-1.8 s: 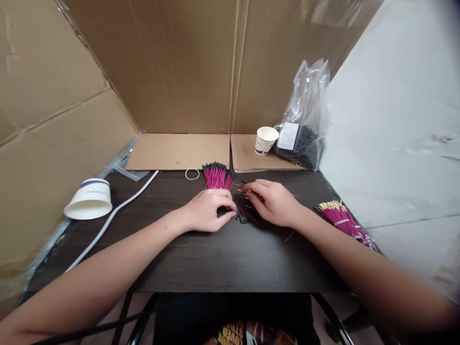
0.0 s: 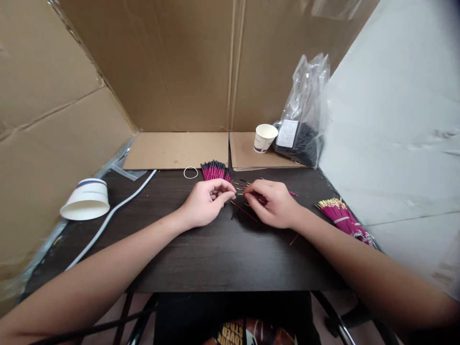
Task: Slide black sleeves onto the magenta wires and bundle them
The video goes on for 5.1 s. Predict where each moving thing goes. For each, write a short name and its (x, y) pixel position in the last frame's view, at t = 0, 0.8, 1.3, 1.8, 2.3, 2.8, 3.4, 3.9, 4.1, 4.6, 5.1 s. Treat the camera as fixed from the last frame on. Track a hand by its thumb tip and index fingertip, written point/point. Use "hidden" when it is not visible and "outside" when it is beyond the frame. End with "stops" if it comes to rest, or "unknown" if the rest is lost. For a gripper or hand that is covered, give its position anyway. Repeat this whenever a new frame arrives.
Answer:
magenta wire: (245, 195) (243, 197) (243, 198) (243, 197) (241, 193) (230, 185) (213, 181) hidden hidden hidden hidden
black sleeve: (236, 194) (238, 197) (238, 198) (239, 196) (243, 183) (234, 174) (212, 167) hidden hidden hidden hidden
left hand: (234, 194)/(234, 194) (237, 198)/(236, 198) (236, 198)/(236, 198) (238, 199)/(237, 196) (241, 203)/(238, 201) (230, 192)/(226, 197) (213, 182)/(207, 188) (212, 180)/(207, 184) (222, 189)/(219, 189) (231, 217)/(229, 212) (229, 211)/(229, 212)
right hand: (249, 196)/(247, 198) (247, 199)/(245, 202) (246, 199)/(244, 202) (246, 199)/(243, 201) (241, 191)/(240, 196) (244, 192)/(244, 191) (252, 191)/(252, 187) (253, 190)/(253, 190) (251, 190)/(251, 190) (250, 186)/(250, 185) (245, 194)/(244, 194)

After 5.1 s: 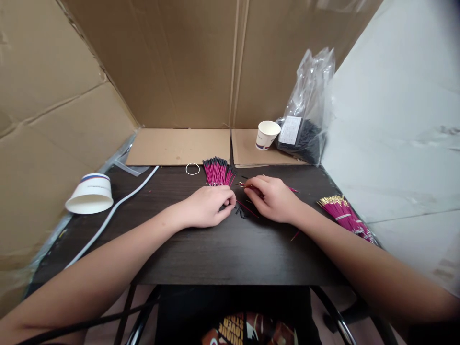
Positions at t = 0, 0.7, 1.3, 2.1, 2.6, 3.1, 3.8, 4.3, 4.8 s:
black sleeve: (236, 205) (235, 185) (237, 186) (239, 191) (240, 192) (240, 192) (240, 191) (239, 191) (245, 178)
left hand: (231, 207)/(231, 208) (234, 188)/(231, 190) (236, 189)/(233, 190) (239, 194)/(237, 194) (238, 194)/(238, 195) (237, 194)/(238, 195) (237, 194)/(237, 194) (239, 194)/(238, 191) (245, 204)/(243, 198)

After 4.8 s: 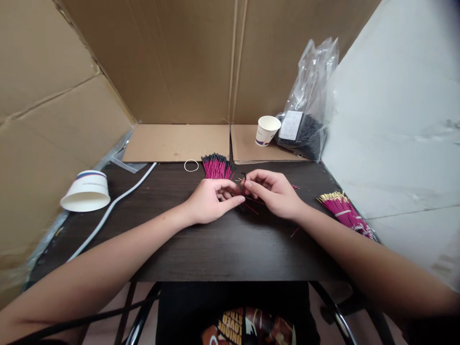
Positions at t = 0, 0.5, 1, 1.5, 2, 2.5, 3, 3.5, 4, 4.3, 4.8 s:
magenta wire: (244, 188) (233, 179) (215, 175) hidden hidden hidden hidden hidden hidden hidden hidden
black sleeve: (244, 175) (234, 167) (213, 162) hidden hidden hidden hidden hidden hidden hidden hidden
magenta wire: hidden hidden hidden hidden (245, 178) (246, 177) (250, 181) (249, 181) (249, 182) (249, 183) (248, 188)
black sleeve: hidden hidden hidden hidden hidden (239, 204) (235, 194) (235, 179) (235, 181) (236, 182) (238, 188)
left hand: (245, 201)/(242, 195) (235, 184)/(228, 197) (216, 174)/(207, 184) (229, 189)/(226, 188) (238, 209)/(237, 204) (236, 205)/(236, 207) (233, 197)/(232, 197) (236, 184)/(232, 179) (235, 184)/(231, 181) (236, 185)/(232, 181) (239, 191)/(234, 188)
right hand: (243, 184)/(244, 187) (247, 184)/(247, 181) (254, 184)/(254, 180) (255, 182)/(256, 183) (253, 181)/(254, 183) (254, 181)/(252, 182) (260, 178)/(261, 186) (260, 179)/(260, 186) (260, 180)/(260, 187) (260, 182)/(260, 188) (256, 186)/(257, 192)

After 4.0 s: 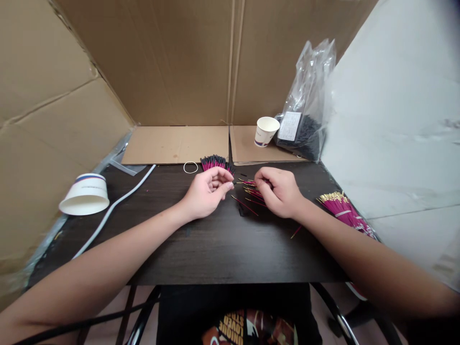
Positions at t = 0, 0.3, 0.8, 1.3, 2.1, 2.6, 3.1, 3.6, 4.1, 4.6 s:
magenta wire: (249, 183) (248, 184) (247, 189) (246, 189) (245, 190) (245, 179) (247, 175) (239, 178) (216, 177) hidden
black sleeve: (234, 182) (235, 183) (237, 189) (237, 189) (237, 189) (235, 178) (247, 161) (243, 163) (214, 164) hidden
left hand: (235, 185)/(231, 182) (235, 186)/(231, 183) (238, 193)/(234, 190) (237, 192)/(234, 190) (237, 191)/(233, 189) (238, 193)/(235, 186) (242, 198)/(241, 197) (239, 193)/(236, 199) (212, 180)/(207, 188) (224, 186)/(218, 189)
right hand: (259, 182)/(260, 188) (259, 183)/(260, 189) (256, 187)/(256, 193) (255, 188)/(255, 193) (253, 188)/(253, 194) (251, 177)/(249, 183) (243, 182)/(245, 185) (242, 187)/(242, 186) (262, 181)/(262, 180) (258, 184)/(259, 186)

